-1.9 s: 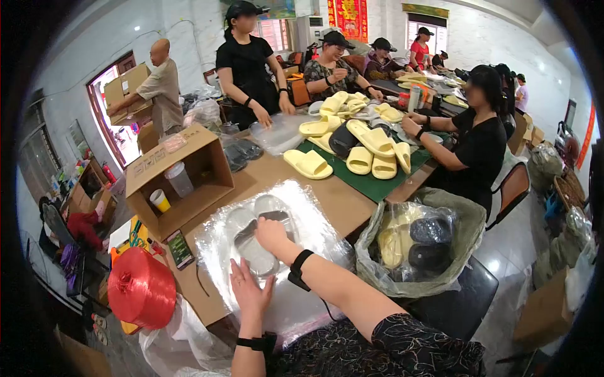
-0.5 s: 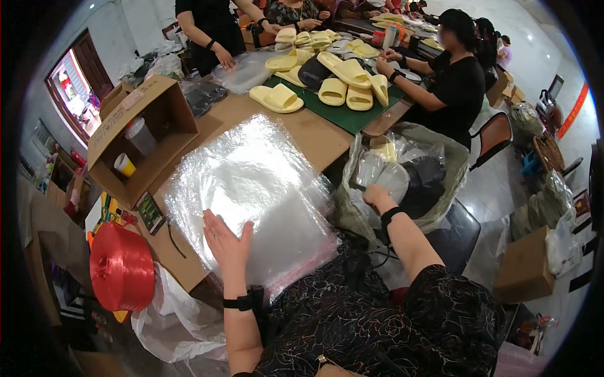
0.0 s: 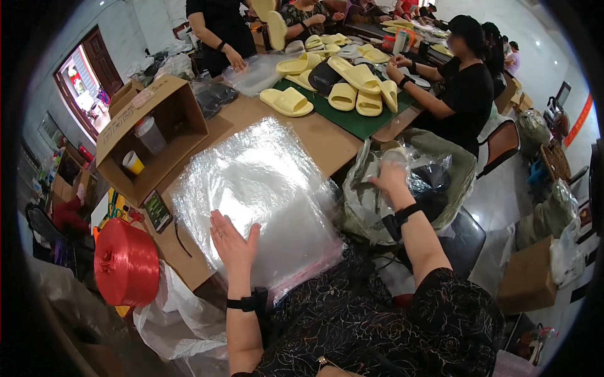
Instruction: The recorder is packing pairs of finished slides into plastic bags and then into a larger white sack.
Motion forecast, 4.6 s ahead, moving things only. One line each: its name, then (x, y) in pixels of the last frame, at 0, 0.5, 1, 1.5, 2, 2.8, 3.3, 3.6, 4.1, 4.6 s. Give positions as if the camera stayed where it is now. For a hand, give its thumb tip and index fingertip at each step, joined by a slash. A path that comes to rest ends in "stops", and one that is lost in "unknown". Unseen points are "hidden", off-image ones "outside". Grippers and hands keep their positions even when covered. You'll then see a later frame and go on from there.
bagged pair of grey slides: (392, 174) (372, 191) stops
pair of yellow slides: (366, 80) (366, 80) (366, 80) (359, 77) (317, 141) (321, 144) (299, 140) (265, 180) (266, 183) (301, 152)
right hand: (371, 181)/(384, 166) (363, 192)/(367, 180) (380, 126)/(384, 119) (369, 96)/(365, 84) (276, 185)/(277, 184) (323, 139)/(325, 130) (317, 137)/(320, 133) (268, 177)/(277, 170) (262, 180)/(268, 172) (311, 148)/(308, 144)

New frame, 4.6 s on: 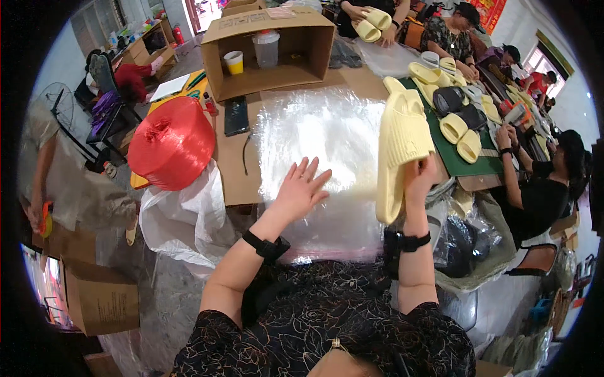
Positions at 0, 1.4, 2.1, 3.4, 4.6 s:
pair of yellow slides: (403, 151) (368, 213) (338, 139) (338, 145) (331, 135)
clear plastic bag: (316, 170) (332, 157) (344, 151) (338, 154) (332, 144)
left hand: (327, 195)/(328, 171) (331, 166)/(340, 163) (358, 206)/(372, 194) (276, 193)/(282, 197) (318, 183)/(309, 154)
right hand: (413, 154)/(412, 149) (372, 214)/(376, 206) (337, 135)/(346, 130) (401, 194)/(396, 198) (339, 186)/(359, 160)

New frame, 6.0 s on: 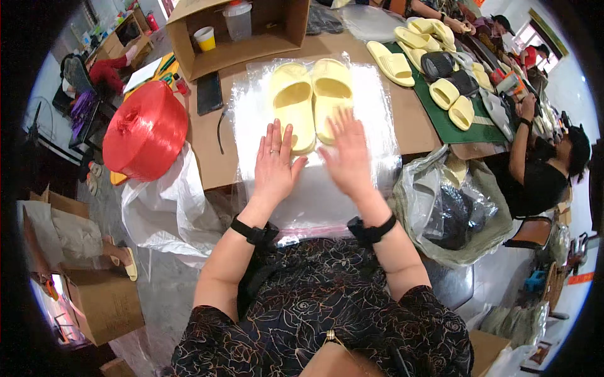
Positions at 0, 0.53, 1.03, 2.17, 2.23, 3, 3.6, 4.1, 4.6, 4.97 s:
pair of yellow slides: (311, 104) (314, 104) (306, 101) (325, 109) (333, 110) (460, 205) (465, 199) (460, 201) stops
pair of yellow slides: (391, 63) (391, 63) (391, 63) (391, 63) (391, 63) (391, 63) (391, 63) (391, 63) (391, 64) (406, 49)
clear plastic bag: (311, 118) (303, 113) (287, 103) (309, 109) (324, 112) (465, 207) (475, 201) (461, 201) stops
left hand: (300, 158)/(288, 126) (306, 158)/(291, 126) (308, 158)/(290, 125) (307, 160)/(281, 126) (307, 161)/(280, 127) (311, 159)/(284, 124) (303, 161)/(278, 128) (299, 161)/(275, 131) (306, 166)/(278, 133) (307, 166)/(281, 132)
right hand: (318, 149)/(328, 116) (361, 155)/(370, 132) (306, 100)/(329, 95) (335, 103)/(340, 105) (342, 107)/(346, 110) (454, 200)/(456, 204) (439, 176)/(456, 176) (437, 152)/(451, 144) (402, 70)/(402, 74) (421, 68)/(417, 69)

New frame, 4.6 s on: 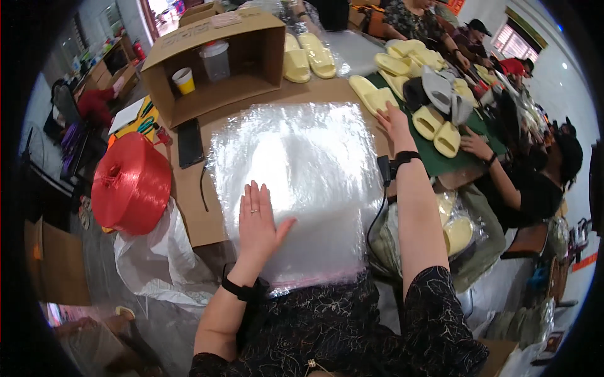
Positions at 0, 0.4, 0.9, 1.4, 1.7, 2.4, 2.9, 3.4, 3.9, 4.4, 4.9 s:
pair of yellow slides: (374, 96) (389, 77) (391, 66) (300, 156) (305, 167) (306, 175) (339, 173) (346, 169) (400, 203) (345, 203) (354, 188)
stack of clear plastic bags: (297, 191) (297, 191) (297, 191) (297, 191) (297, 191) (297, 191) (297, 191) (297, 191) (296, 198) (295, 205) (293, 197)
left hand: (291, 217)/(261, 185) (292, 216)/(263, 184) (294, 213)/(263, 184) (291, 211)/(266, 185) (296, 213)/(272, 186) (295, 213)/(273, 185) (292, 212)/(268, 183) (288, 210)/(266, 182) (242, 254)/(222, 237) (251, 249)/(232, 242) (253, 212)/(235, 191)
right hand: (385, 101)/(385, 104) (405, 96)/(400, 98) (426, 56)/(416, 53) (349, 96)/(346, 101) (341, 118)/(350, 122) (289, 180)/(322, 172) (330, 168)/(342, 148) (346, 158)/(357, 159) (407, 197)/(408, 186) (352, 193)/(360, 190) (362, 175)/(368, 172)

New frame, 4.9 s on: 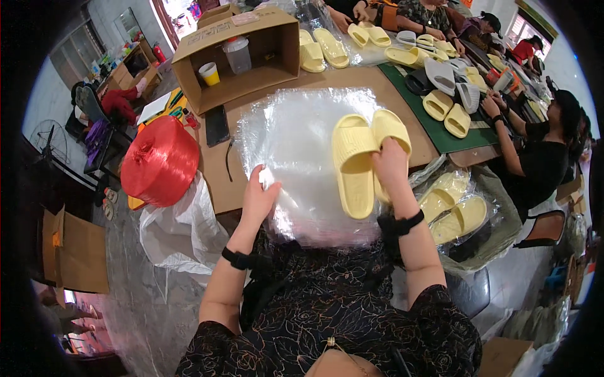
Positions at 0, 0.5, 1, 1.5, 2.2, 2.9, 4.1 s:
pair of yellow slides: (368, 162) (352, 123) (344, 147) (400, 162) (353, 200) (319, 128) (312, 134)
left hand: (275, 185)/(259, 167) (276, 180)/(252, 158) (309, 195)/(304, 165) (301, 181)/(303, 166) (315, 177)/(325, 159) (306, 180)/(316, 159) (261, 213)/(275, 197)
right hand: (375, 151)/(381, 149) (352, 112)/(360, 110) (342, 145)/(351, 139) (409, 152)/(399, 153) (351, 197)/(357, 192) (317, 121)/(328, 115) (379, 199)/(373, 193)

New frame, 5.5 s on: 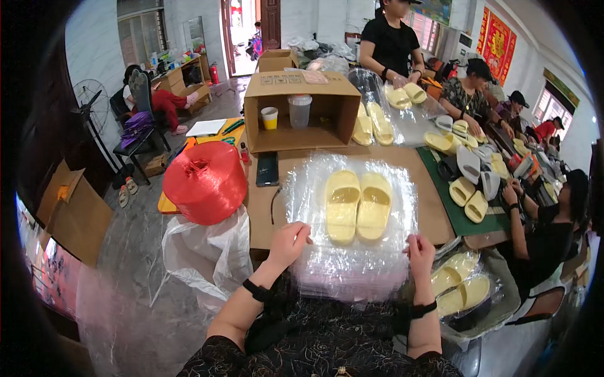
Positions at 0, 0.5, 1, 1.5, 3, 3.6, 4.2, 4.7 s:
pair of yellow slides: (359, 205) (358, 203) (359, 198) (355, 202) (342, 197) (364, 201) (466, 285) (454, 273)
clear plastic bag: (357, 217) (357, 211) (358, 207) (356, 208) (344, 200) (364, 204) (466, 285) (454, 273)
left hand: (307, 228)/(308, 233) (336, 231)/(338, 216) (337, 238)/(339, 216) (339, 238)/(338, 217) (334, 239)/(332, 216) (339, 242)/(324, 209) (338, 241)/(326, 213) (335, 242)/(324, 215)
right hand: (410, 236)/(407, 242) (403, 227)/(404, 236) (333, 245)/(341, 221) (391, 239)/(405, 224) (343, 198)/(350, 199) (370, 199)/(371, 203) (482, 280)/(482, 285) (458, 259)/(462, 261)

